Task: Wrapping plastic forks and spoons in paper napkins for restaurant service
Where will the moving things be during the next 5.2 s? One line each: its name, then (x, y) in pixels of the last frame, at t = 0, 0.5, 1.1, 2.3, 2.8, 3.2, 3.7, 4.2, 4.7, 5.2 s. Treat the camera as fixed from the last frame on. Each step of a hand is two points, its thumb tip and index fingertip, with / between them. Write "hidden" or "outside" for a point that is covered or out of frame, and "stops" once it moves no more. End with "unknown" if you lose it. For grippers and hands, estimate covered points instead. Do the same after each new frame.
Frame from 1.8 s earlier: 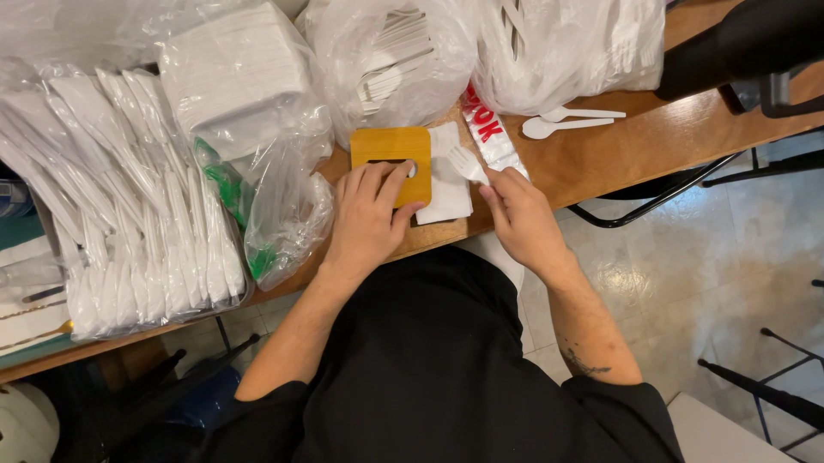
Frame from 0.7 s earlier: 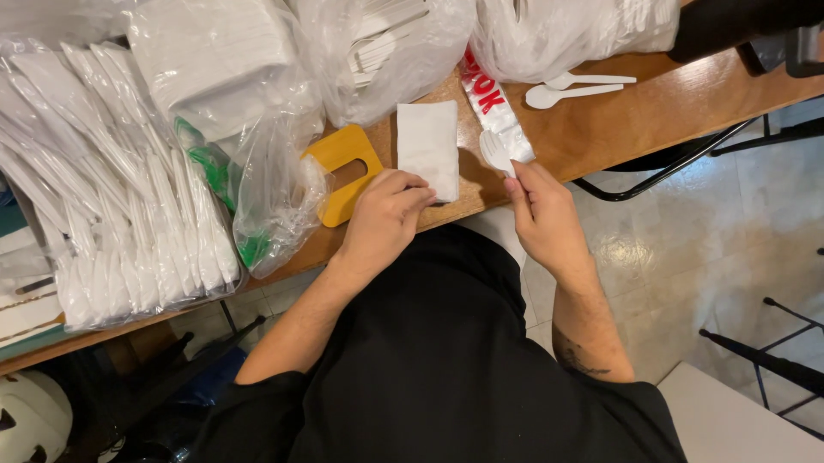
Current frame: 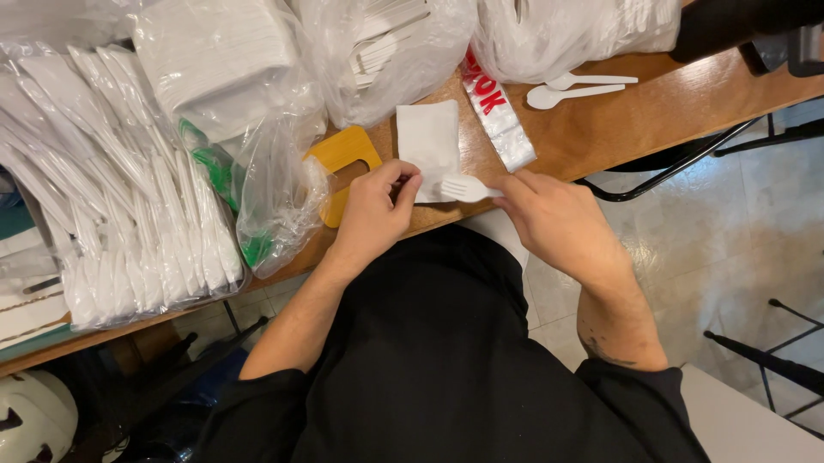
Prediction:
white plastic fork and spoon pair: (479, 190) (475, 173) (451, 178) (450, 175) (454, 175) (453, 171) (470, 170) (485, 169) (499, 168) hidden
white paper napkin: (429, 150) (424, 150) (425, 147) (433, 146) (437, 144) (438, 142) (444, 139) (494, 136) (511, 147) (476, 141)
left hand: (417, 177)/(419, 177) (427, 194)/(422, 191) (428, 183)/(427, 180) (425, 201)/(415, 201) (423, 185)/(416, 190) (419, 174)/(415, 180) (413, 156)/(413, 153) (448, 175)/(457, 170) (456, 183)/(459, 170) (440, 172)/(445, 147)
right hand: (500, 201)/(498, 190) (502, 181)/(505, 183) (461, 189)/(464, 182) (459, 174)/(448, 168) (459, 171)/(447, 167) (460, 171)/(449, 163) (451, 160)/(452, 154) (465, 162)/(468, 153) (692, 246)/(679, 223) (464, 170)/(451, 168)

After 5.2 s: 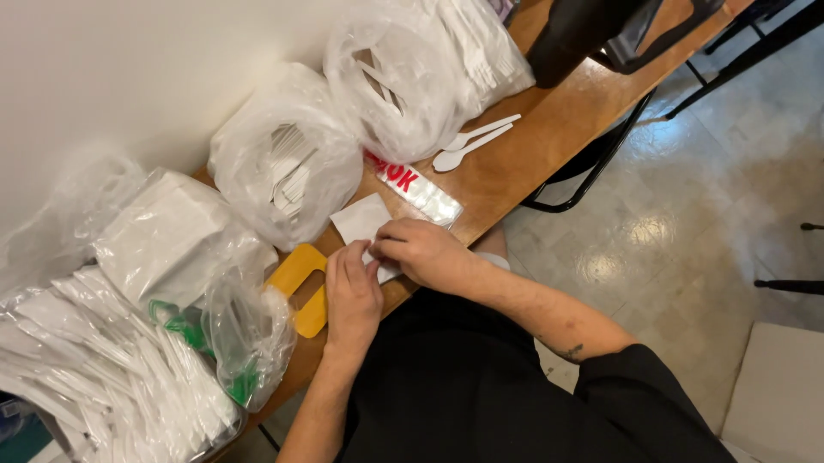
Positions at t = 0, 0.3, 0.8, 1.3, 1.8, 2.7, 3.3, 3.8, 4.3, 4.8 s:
yellow square slotted weight: (301, 289) (301, 289) (301, 289) (301, 289) (301, 289) (301, 289) (307, 286) (340, 238) stops
white plastic fork and spoon pair: hidden hidden hidden hidden hidden (474, 282) (431, 265) (467, 280) (499, 259) (504, 245)
white paper napkin: (366, 231) (363, 226) (352, 227) (346, 229) (337, 213) (458, 292) (391, 272) (431, 285) (484, 246) (493, 231)
left hand: (372, 255)/(363, 235) (363, 249)/(357, 233) (368, 254)/(360, 240) (372, 260)/(371, 251) (370, 260)/(369, 249) (366, 268)/(370, 249) (337, 309)/(308, 292) (361, 266)/(345, 241) (456, 221)/(446, 201) (450, 210)/(448, 213)
right hand: (390, 246)/(379, 247) (378, 240)/(371, 242) (370, 225)/(357, 221) (358, 229)/(355, 225) (341, 210)/(336, 204) (471, 277)/(442, 238) (396, 266)/(367, 242) (429, 273)/(405, 248) (489, 247)/(480, 236) (499, 232)/(494, 224)

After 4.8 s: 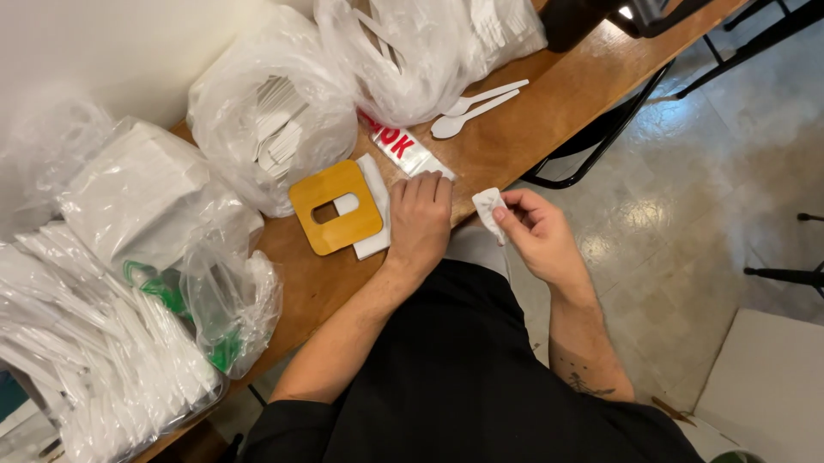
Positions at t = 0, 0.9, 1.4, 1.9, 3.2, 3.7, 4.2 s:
white plastic fork and spoon pair: (500, 225) (505, 258) (591, 269) (549, 169) (609, 223) (587, 211) (525, 216)
white paper napkin: (489, 210) (490, 259) (580, 274) (536, 156) (597, 210) (576, 198) (504, 206)
clear plastic cutlery sleeve: (422, 159) (470, 235) (498, 248) (413, 160) (431, 191) (452, 159) (461, 161)
left hand: (445, 186)/(443, 189) (482, 220)/(485, 212) (455, 258)/(456, 256) (459, 201)/(460, 200) (464, 202)/(466, 194) (491, 164)/(485, 151) (509, 173)/(503, 157)
right hand: (495, 211)/(490, 203) (495, 254)/(489, 254) (593, 260)/(562, 261) (549, 169)/(552, 139) (571, 234)/(595, 219) (566, 220)/(578, 207) (516, 225)/(523, 211)

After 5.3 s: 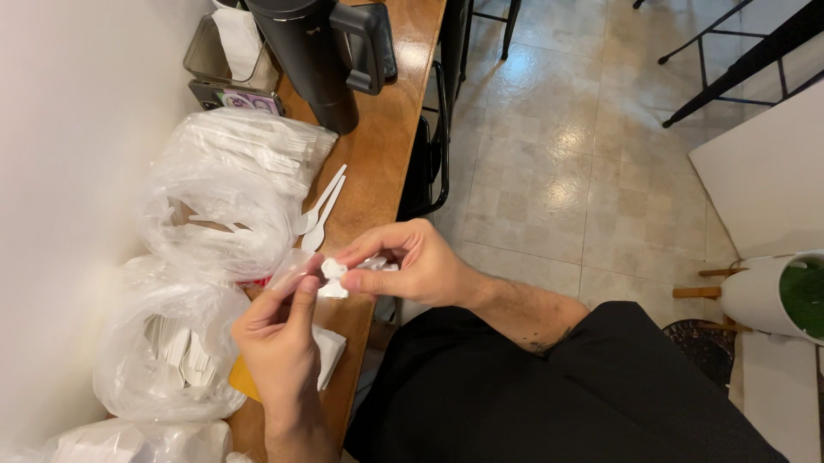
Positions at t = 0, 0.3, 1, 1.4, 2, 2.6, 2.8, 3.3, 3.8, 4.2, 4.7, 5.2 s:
white plastic fork and spoon pair: (364, 268) (354, 278) (298, 303) (294, 294) (289, 298) (286, 303) (284, 309) (290, 323) (257, 321) (215, 352) (243, 335) (261, 365)
white paper napkin: (340, 270) (334, 281) (285, 306) (278, 297) (265, 296) (239, 305) (237, 312) (260, 315) (225, 303) (139, 360) (193, 335) (212, 364)
clear plastic cutlery sleeve: (294, 270) (268, 282) (258, 287) (248, 293) (243, 296) (194, 316) (188, 323) (157, 332) (163, 314) (111, 354) (166, 327) (208, 362)
left hand: (312, 276)/(311, 267) (257, 277)/(256, 278) (255, 279)/(259, 277) (263, 289)/(256, 284) (280, 288)/(248, 281) (248, 307)/(217, 299) (245, 317)/(217, 314) (213, 360)/(191, 321) (232, 378)/(207, 342) (132, 369)/(124, 361) (246, 372)/(223, 365) (228, 380)/(219, 382)
right hand: (349, 284)/(342, 263) (334, 300)/(334, 283) (282, 317)/(276, 314) (287, 301)/(276, 301) (282, 314)/(281, 299) (301, 306)/(298, 317) (301, 314)/(302, 328) (312, 326)/(320, 346) (273, 333)/(279, 354) (245, 358)/(244, 374) (268, 346)/(283, 369) (286, 373)/(288, 389)

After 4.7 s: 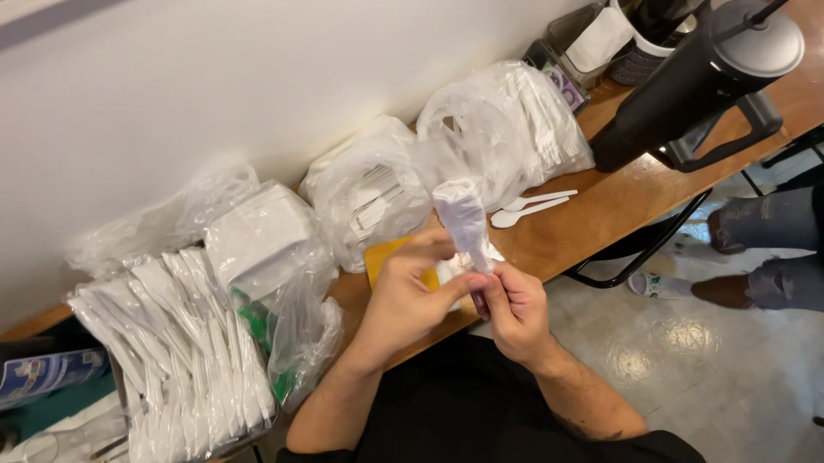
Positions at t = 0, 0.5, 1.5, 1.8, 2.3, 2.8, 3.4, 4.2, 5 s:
white plastic fork and spoon pair: (476, 248) (462, 278) (427, 278) (404, 300) (433, 331) (369, 305) (394, 298) (357, 263) (376, 238)
white paper napkin: (462, 219) (450, 248) (409, 250) (383, 282) (424, 329) (351, 286) (378, 275) (334, 237) (347, 206)
clear plastic cutlery sleeve: (455, 197) (450, 244) (410, 253) (387, 286) (428, 329) (359, 294) (385, 287) (354, 259) (373, 236)
left hand: (486, 279)/(471, 259) (467, 271)/(457, 266) (434, 278)/(425, 274) (393, 302)/(409, 256) (444, 353)/(458, 342) (353, 284)/(385, 302) (379, 275)/(407, 303) (364, 282)/(388, 299) (411, 281)/(423, 273)
right hand: (489, 273)/(473, 295) (477, 302)/(457, 310) (439, 286)/(422, 260) (423, 309)/(427, 332) (436, 336)/(431, 341) (416, 344)/(415, 364) (427, 334)/(423, 364) (427, 328)/(427, 350) (439, 308)/(425, 329)

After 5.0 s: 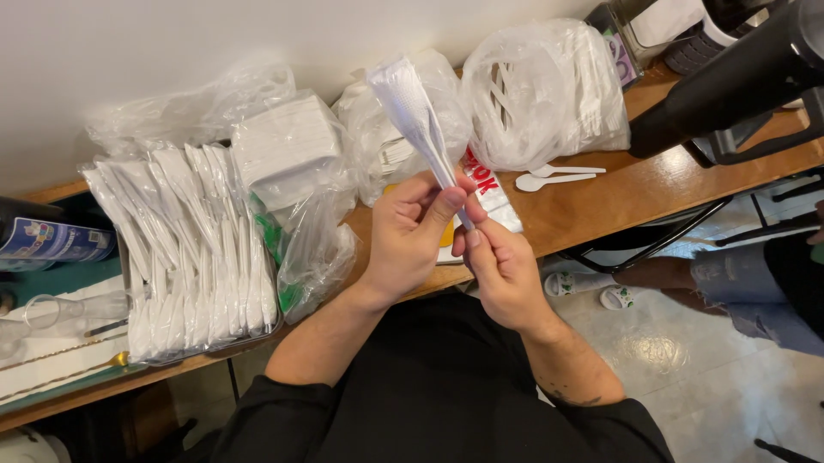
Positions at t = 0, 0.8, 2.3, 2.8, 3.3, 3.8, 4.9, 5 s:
white plastic fork and spoon pair: (429, 144) (411, 166) (358, 208) (400, 271) (393, 299) (374, 268) (449, 308) (439, 300)
white paper napkin: (407, 103) (378, 130) (316, 182) (369, 272) (362, 316) (330, 268) (432, 325) (417, 311)
clear plastic cutlery sleeve: (426, 141) (410, 165) (358, 208) (400, 271) (393, 299) (374, 268) (451, 306) (443, 298)
left hand: (461, 189)/(471, 187) (453, 212)/(460, 198) (426, 231)/(422, 230) (465, 266)/(455, 265) (459, 272)/(447, 277) (451, 264)/(442, 267) (488, 286)/(485, 292) (483, 284)/(476, 287)
right hand: (474, 230)/(453, 251) (470, 235)/(461, 263) (445, 273)/(443, 272) (495, 244)/(485, 249) (468, 265)/(456, 252) (481, 259)/(471, 266) (491, 264)/(482, 260) (496, 266)/(486, 262)

